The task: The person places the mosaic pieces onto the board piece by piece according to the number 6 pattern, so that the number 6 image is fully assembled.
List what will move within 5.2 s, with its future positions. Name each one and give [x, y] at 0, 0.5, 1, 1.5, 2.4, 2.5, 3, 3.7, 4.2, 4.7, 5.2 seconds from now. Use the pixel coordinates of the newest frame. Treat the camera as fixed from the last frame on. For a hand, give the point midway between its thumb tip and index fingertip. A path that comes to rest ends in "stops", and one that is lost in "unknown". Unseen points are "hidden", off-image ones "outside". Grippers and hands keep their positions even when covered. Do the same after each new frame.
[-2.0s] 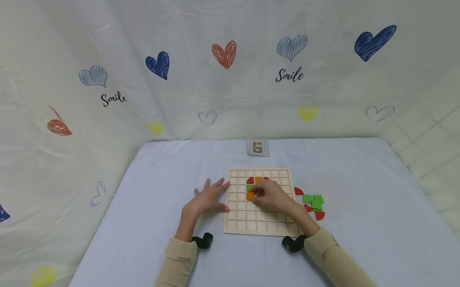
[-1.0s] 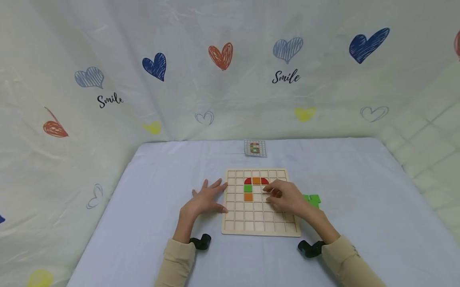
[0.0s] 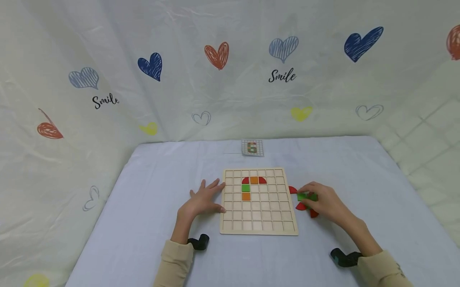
green square tile: [302, 197] [302, 197] [302, 197] [298, 197] [283, 194] [281, 195] [269, 195] [258, 196] stops
right hand: [306, 198] [305, 198] [304, 198] [302, 198] [290, 195] [287, 195] [276, 196] [265, 197] [261, 198] [264, 197] [279, 196]

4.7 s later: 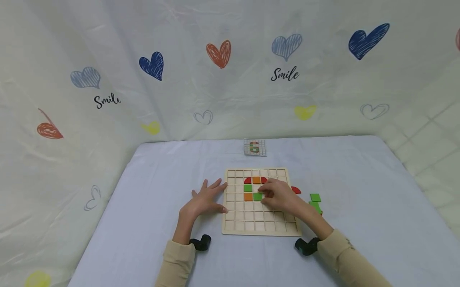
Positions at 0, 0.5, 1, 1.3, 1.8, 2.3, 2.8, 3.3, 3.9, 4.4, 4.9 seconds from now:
right hand: [266, 197] [281, 196] [300, 196] [308, 195] [318, 194] [322, 197] [323, 199] [322, 199] [307, 194] [300, 191] [299, 190]

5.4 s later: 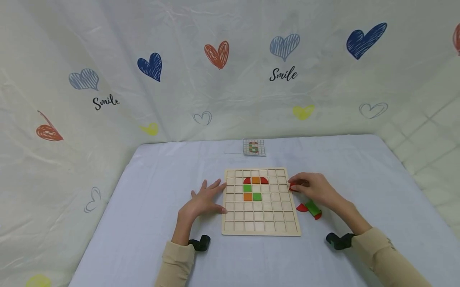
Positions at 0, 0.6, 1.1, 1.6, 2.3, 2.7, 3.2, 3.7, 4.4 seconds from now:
red quarter-circle tile: [293, 187] [277, 191] [271, 196] [267, 196] stops
right hand: [297, 187] [281, 190] [274, 193] [271, 193] [283, 191] [292, 193] [300, 195] [310, 202] [316, 212]

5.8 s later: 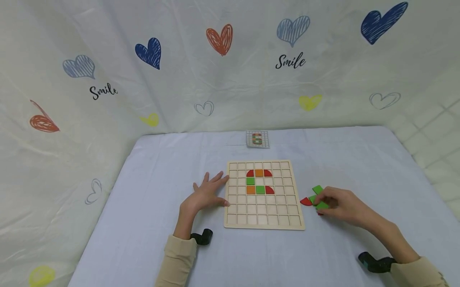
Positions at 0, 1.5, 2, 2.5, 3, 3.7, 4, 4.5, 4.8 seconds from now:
green square tile: [322, 206] [281, 198] [273, 199] stops
right hand: [324, 210] [288, 200] [280, 201] [276, 201] [284, 201] [309, 197] [310, 201] stops

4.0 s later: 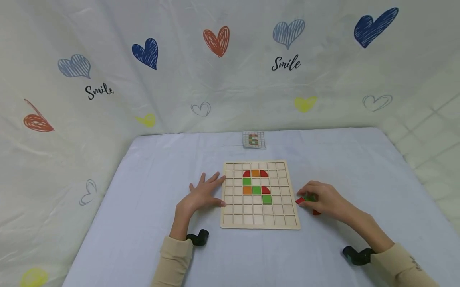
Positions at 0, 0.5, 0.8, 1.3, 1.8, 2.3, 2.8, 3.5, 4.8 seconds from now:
red quarter-circle tile: [300, 201] [301, 200] [300, 197] [299, 194] [288, 199] [276, 205] [271, 208] stops
right hand: [306, 201] [307, 203] [306, 201] [304, 195] [295, 199] [283, 204] [277, 207] [274, 210] [307, 199]

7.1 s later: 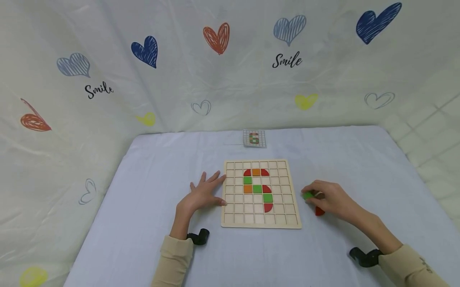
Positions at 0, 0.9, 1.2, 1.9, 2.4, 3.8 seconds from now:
green square tile: [308, 195] [292, 197] [285, 199] [268, 204] [262, 206] [259, 207]
right hand: [312, 199] [298, 199] [292, 200] [276, 208] [269, 208] [276, 210]

